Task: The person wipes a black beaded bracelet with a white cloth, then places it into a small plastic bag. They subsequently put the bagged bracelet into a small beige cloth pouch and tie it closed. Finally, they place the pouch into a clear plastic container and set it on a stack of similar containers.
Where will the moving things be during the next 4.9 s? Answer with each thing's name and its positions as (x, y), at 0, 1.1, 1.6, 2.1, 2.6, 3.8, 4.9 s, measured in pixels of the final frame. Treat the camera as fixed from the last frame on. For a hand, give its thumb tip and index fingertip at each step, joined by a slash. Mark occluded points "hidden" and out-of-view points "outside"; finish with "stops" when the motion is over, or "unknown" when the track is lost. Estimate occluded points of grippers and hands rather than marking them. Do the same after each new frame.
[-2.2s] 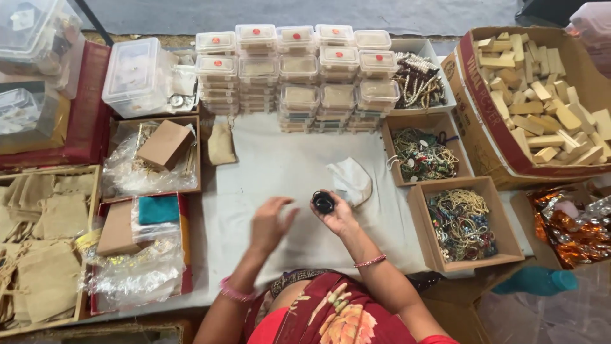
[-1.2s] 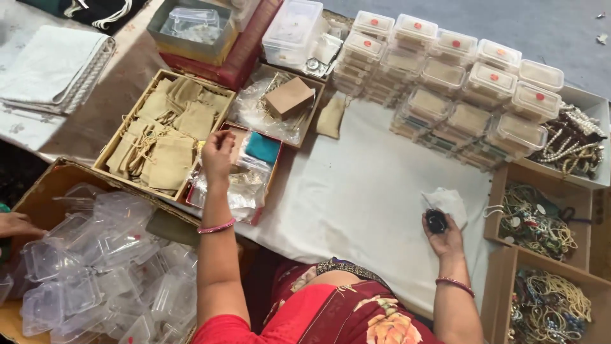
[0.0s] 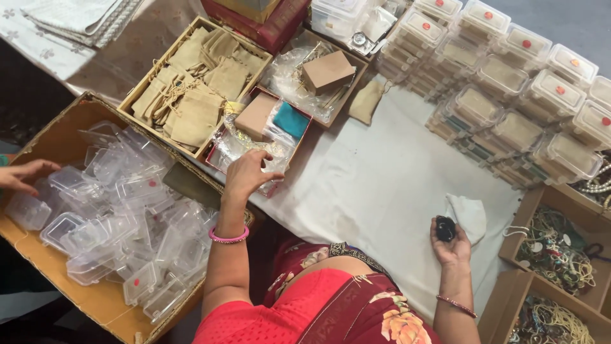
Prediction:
black beaded bracelet: (445, 229) (432, 226) (453, 232) (459, 231) (452, 239) (430, 206) (410, 198)
small clear plastic bag: hidden (374, 199) (387, 197) (382, 192) (382, 186) (420, 182) (415, 193)
left hand: (282, 176)/(270, 158) (372, 207)/(369, 203) (387, 176)/(390, 167) (382, 182)/(387, 172) (413, 217)/(407, 189) (426, 205)/(446, 191) (413, 178)/(414, 151)
right hand: (457, 225)/(445, 218) (445, 220)/(438, 216) (467, 227)/(459, 221) (474, 228)/(464, 220) (467, 234)/(460, 227) (440, 199)/(433, 191) (422, 187)/(426, 187)

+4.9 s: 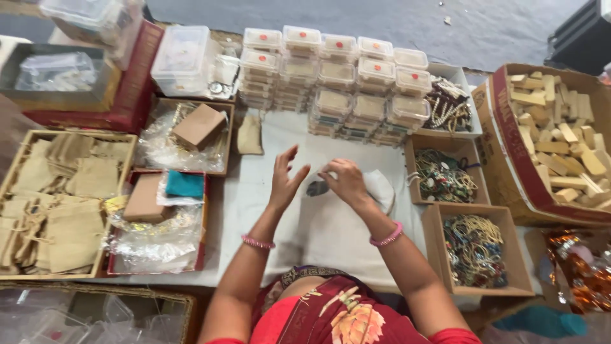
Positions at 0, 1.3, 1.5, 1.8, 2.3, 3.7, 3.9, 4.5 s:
black beaded bracelet: (317, 188) (284, 197) (289, 197) (297, 199) (303, 184) (298, 187) stops
small clear plastic bag: (319, 182) (283, 182) (290, 182) (307, 187) (303, 180) (317, 184) stops
left hand: (311, 171)/(300, 149) (278, 191)/(282, 182) (281, 192)/(282, 185) (294, 195)/(297, 182) (305, 202)/(303, 185) (294, 181)/(298, 174) (292, 182)/(294, 177) (289, 183)/(294, 178)
right hand: (321, 174)/(324, 173) (299, 185)/(297, 175) (306, 186)/(304, 179) (317, 180)/(321, 178) (314, 178)/(319, 176) (332, 179)/(326, 169) (329, 181)/(324, 176) (339, 175)/(334, 172)

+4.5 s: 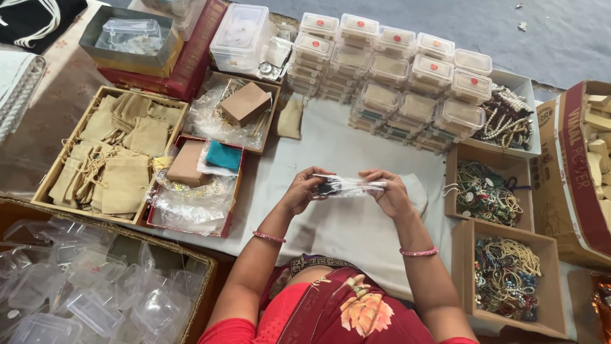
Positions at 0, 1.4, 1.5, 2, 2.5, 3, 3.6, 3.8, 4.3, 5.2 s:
black beaded bracelet: (327, 187) (339, 197) (338, 197) (341, 195) (341, 190) (336, 198) (333, 203) (334, 202) (331, 201) (318, 214)
small clear plastic bag: (347, 186) (343, 187) (342, 191) (341, 194) (343, 185) (337, 195) (333, 201) (334, 200) (329, 200) (316, 214)
left hand: (323, 179)/(329, 175) (336, 184)/(335, 180) (335, 184)/(336, 181) (331, 183)/(338, 178) (331, 183)/(336, 185) (335, 190)/(335, 186) (329, 194)/(331, 192) (328, 194)/(331, 193) (327, 209)/(325, 193) (153, 131)/(147, 123)
right hand: (375, 179)/(370, 176) (350, 183)/(342, 181) (350, 186)/(344, 182) (352, 190)/(345, 181) (349, 194)/(348, 188) (348, 191)/(344, 184) (343, 195)/(339, 188) (345, 198)/(338, 191) (332, 209)/(330, 193) (315, 218)/(310, 204)

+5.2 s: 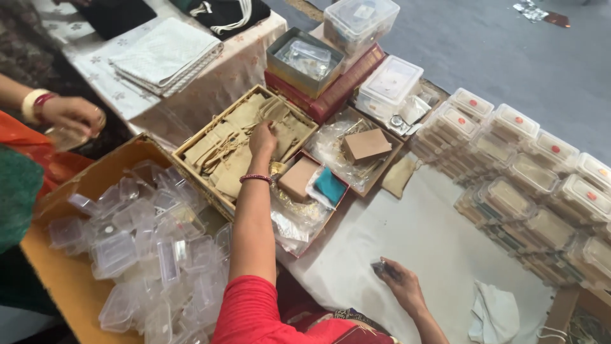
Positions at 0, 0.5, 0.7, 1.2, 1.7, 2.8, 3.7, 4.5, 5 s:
black beaded bracelet: (386, 271) (387, 275) (387, 277) (393, 284) (400, 287) (413, 275) (408, 278) (406, 272) (397, 275)
small clear plastic bag: (384, 270) (385, 274) (385, 275) (391, 283) (398, 286) (414, 274) (408, 278) (406, 271) (397, 275)
beige drawstring cloth pouch: hidden hidden (268, 115) (311, 107) (394, 244) (409, 255) (422, 250) (407, 255) (396, 257)
left hand: (273, 130)/(272, 122) (271, 135)/(272, 120) (273, 144)/(272, 130) (310, 118)/(302, 116) (385, 259)/(385, 251) (399, 267)/(404, 262) (409, 271)/(419, 267) (395, 258)/(403, 267) (385, 267)/(385, 262)
right hand: (382, 275)/(382, 258) (382, 280)/(384, 263) (384, 282)/(386, 265) (388, 289)/(392, 273) (397, 292)/(401, 277) (407, 279)/(420, 270) (418, 278)/(423, 274) (400, 288)/(402, 276) (391, 292)/(390, 280)

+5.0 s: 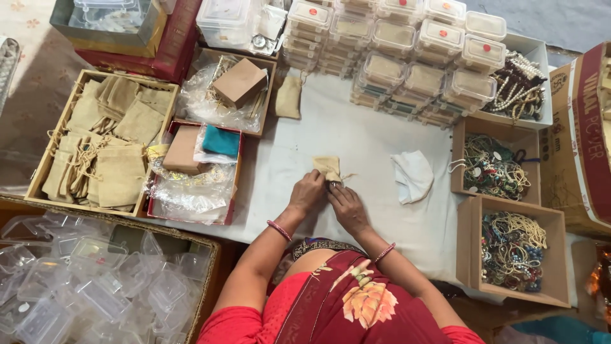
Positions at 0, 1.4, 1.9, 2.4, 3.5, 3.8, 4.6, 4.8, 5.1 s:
beige drawstring cloth pouch: (327, 169) (324, 169) (324, 169) (328, 167) (332, 175) (340, 186) (329, 168) (326, 173) (326, 168)
left hand: (322, 182)/(320, 178) (320, 187)/(318, 181) (320, 188)/(318, 183) (321, 186)/(318, 179) (330, 180)/(322, 176) (333, 173)/(324, 173) (318, 183)/(320, 178) (318, 181)/(320, 176) (247, 186)/(244, 182)
right hand: (334, 201)/(329, 192) (333, 195)/(328, 188) (335, 188)/(329, 180) (333, 180)/(327, 176) (345, 181)/(343, 173) (347, 177)/(344, 172) (350, 187)/(346, 172) (324, 193)/(327, 164) (320, 198)/(324, 170)

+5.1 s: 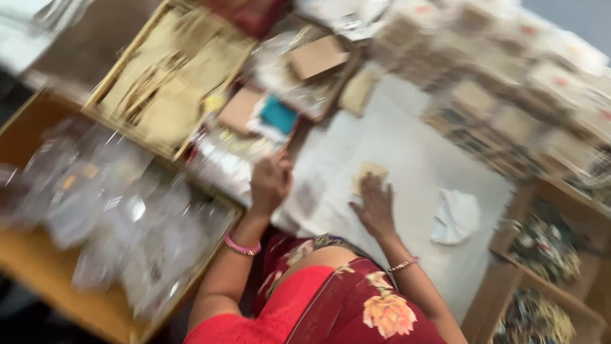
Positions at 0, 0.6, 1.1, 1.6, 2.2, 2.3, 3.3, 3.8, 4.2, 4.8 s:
beige drawstring cloth pouch: (369, 178) (369, 178) (369, 178) (384, 182) (412, 189) stops
clear plastic hinged container: hidden (139, 210) (112, 202) (360, 162) (372, 172) (367, 171) (355, 167) (365, 167) (364, 181) (368, 173)
white wiping cloth: (455, 216) (455, 216) (455, 216) (455, 216) (456, 203) (451, 195) (357, 157) (366, 161) (367, 172) (359, 180)
left hand: (288, 169)/(288, 165) (195, 227)/(156, 213) (128, 204)/(122, 205) (373, 189)/(358, 185) (365, 179)/(360, 156) (363, 182)/(356, 158) (365, 206)/(350, 159) (365, 204)/(354, 164) (359, 210)/(349, 158) (353, 197)/(349, 158)
right hand: (350, 202)/(364, 177) (347, 196)/(360, 173) (348, 201)/(359, 178) (390, 195)/(385, 185) (439, 214)/(447, 201) (453, 207)/(450, 196) (364, 173)/(352, 165) (372, 173)/(370, 168) (374, 176)/(366, 158) (357, 188)/(360, 184)

